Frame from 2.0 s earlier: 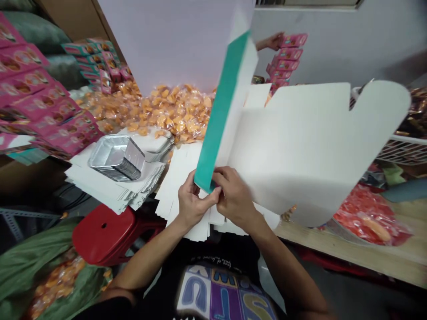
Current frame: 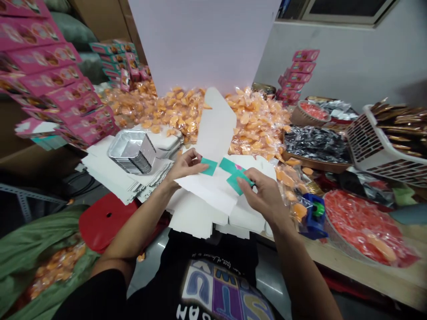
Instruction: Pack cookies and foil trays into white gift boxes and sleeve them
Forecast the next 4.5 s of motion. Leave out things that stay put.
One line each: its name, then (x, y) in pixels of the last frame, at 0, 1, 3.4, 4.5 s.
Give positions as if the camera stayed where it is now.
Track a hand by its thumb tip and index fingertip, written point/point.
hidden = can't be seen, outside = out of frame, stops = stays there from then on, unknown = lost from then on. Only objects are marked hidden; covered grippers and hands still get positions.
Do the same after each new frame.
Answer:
teal and white gift box: (217, 169) (218, 186) (238, 172) (238, 172)
wrapped wooden utensil: hidden hidden (304, 186) (228, 211)
left hand: (208, 167)/(203, 164) (198, 172)/(193, 167) unknown
right hand: (237, 178)/(245, 188) (240, 182)/(242, 162) (317, 191)/(320, 192) (245, 234)/(235, 235)

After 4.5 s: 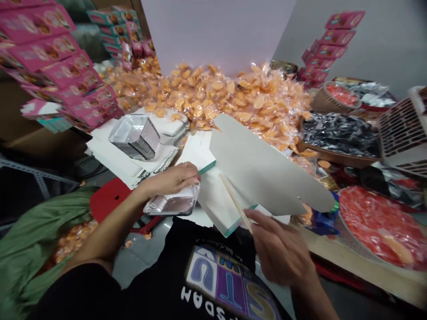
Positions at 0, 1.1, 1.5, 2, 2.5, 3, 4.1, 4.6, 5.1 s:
foil tray: (172, 201) (218, 175) (214, 169) (215, 165) (239, 167) (233, 167) stops
foil tray: hidden hidden hidden hidden (209, 160) (130, 127) stops
wrapped wooden utensil: (235, 203) hidden hidden hidden hidden hidden (258, 178) stops
small red packet: hidden hidden hidden hidden hidden hidden (373, 219) (384, 194) hidden
left hand: (198, 178)/(194, 185) (212, 150)/(209, 160) (215, 162)/(210, 159) (209, 153)/(202, 153) (190, 138)/(185, 146) (116, 104)/(113, 104) (229, 183)/(232, 182) (232, 184)/(235, 181) (232, 181)/(236, 180)
right hand: (252, 227)/(241, 228) (225, 175)/(222, 156) (220, 163)/(220, 150) (222, 166)/(226, 139) (246, 171)/(241, 140) (251, 175)/(251, 157) (372, 208)/(358, 205) (394, 190)/(382, 183) (324, 147)/(330, 146)

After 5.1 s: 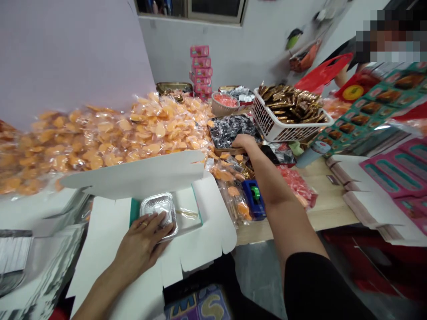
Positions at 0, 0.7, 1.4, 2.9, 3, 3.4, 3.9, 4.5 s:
small black packet: (235, 144) (244, 166) (176, 194) (164, 208) (164, 208) (164, 208) hidden hidden
wrapped orange cookie: hidden hidden hidden outside (2, 172) (157, 190) (152, 191) hidden
wrapped orange cookie: hidden hidden hidden hidden (230, 173) (194, 195) (186, 210) (177, 198)
left hand: (164, 234)/(172, 225) (167, 233)/(175, 222) (154, 234)/(158, 228) (20, 184)/(12, 167) (10, 189)/outside (152, 202)/(156, 199) (147, 196)/(134, 196) (165, 222)/(167, 217)
right hand: (232, 147)/(236, 144) (243, 171)/(242, 168) (164, 196)/(169, 198) unknown

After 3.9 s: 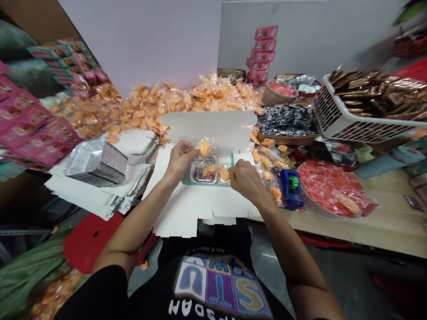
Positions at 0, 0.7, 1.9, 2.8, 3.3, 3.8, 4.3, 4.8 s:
wrapped orange cookie: (205, 148) hidden (207, 164) (207, 164) (207, 164) (207, 164) (207, 164) hidden
wrapped orange cookie: (224, 174) (219, 162) (224, 168) stops
bunch of gold sachets: hidden hidden (363, 65) (359, 60) (282, 129) (257, 141) (259, 151) (259, 151)
single gold sachet: hidden hidden hidden hidden hidden hidden (280, 134) (202, 166)
left hand: (202, 149)/(193, 147) (208, 175)/(208, 175) unknown
right hand: (232, 170)/(231, 178) (220, 170)/(215, 168) (339, 83)/(354, 76) (353, 76)/(355, 73) (279, 142)/(270, 135) (249, 154)/(255, 144) (271, 143)/(268, 140) (239, 150)/(234, 137)

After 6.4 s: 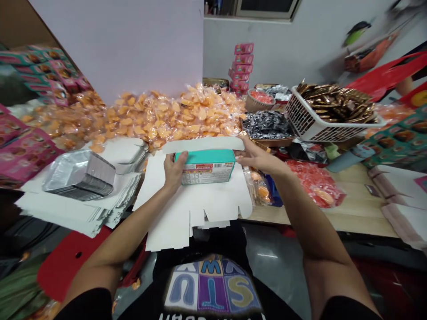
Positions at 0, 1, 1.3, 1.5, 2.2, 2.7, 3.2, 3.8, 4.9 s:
teal and white gift box: (206, 164) (207, 167) (206, 167) (205, 167) (205, 167) (205, 167) (206, 169) (217, 169) (212, 178)
left hand: (188, 153)/(180, 155) (196, 163)/(187, 157) (197, 162)/(188, 158) (193, 161)/(185, 154) (172, 162)/(179, 157) (182, 165)/(186, 152) (187, 165)/(194, 159) (210, 170)/(215, 160) (217, 182)/(223, 173)
right hand: (232, 162)/(225, 144) (234, 163)/(231, 157) (235, 167)/(229, 160) (231, 170)/(227, 156) (228, 168)/(226, 159) (228, 169)/(226, 159) (226, 169)/(219, 158) (227, 168)/(217, 158) (278, 192)/(287, 200)

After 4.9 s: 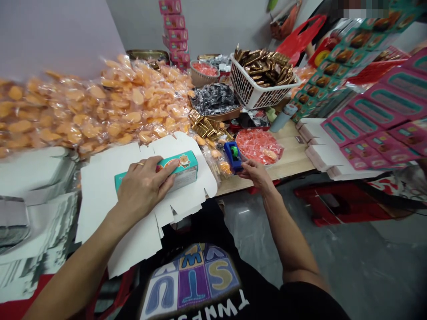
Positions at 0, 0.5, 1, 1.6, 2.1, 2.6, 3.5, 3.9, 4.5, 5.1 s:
teal and white gift box: (160, 174) (160, 174) (160, 174) (160, 174) (160, 174) (160, 174) (159, 172) (168, 170) outside outside
piece of clear tape: (239, 170) (204, 175) (180, 172) hidden hidden hidden hidden hidden hidden hidden
piece of clear tape: hidden hidden hidden hidden (239, 166) (241, 172) (151, 183) hidden hidden hidden
left hand: (171, 174)/(176, 163) (170, 175)/(174, 169) (167, 178)/(174, 170) (175, 169)/(170, 166) (170, 171)/(170, 166) (159, 186)/(153, 171) (143, 188)/(151, 179) (159, 178)/(152, 176) outside outside
right hand: (235, 163)/(244, 167) (207, 176)/(203, 173) (171, 171)/(180, 148) (222, 167)/(220, 155) (236, 162)/(238, 165) (236, 171)/(239, 174) (147, 187)/(158, 159) (147, 190)/(165, 157) (169, 190)/(172, 173) (183, 181)/(181, 177)

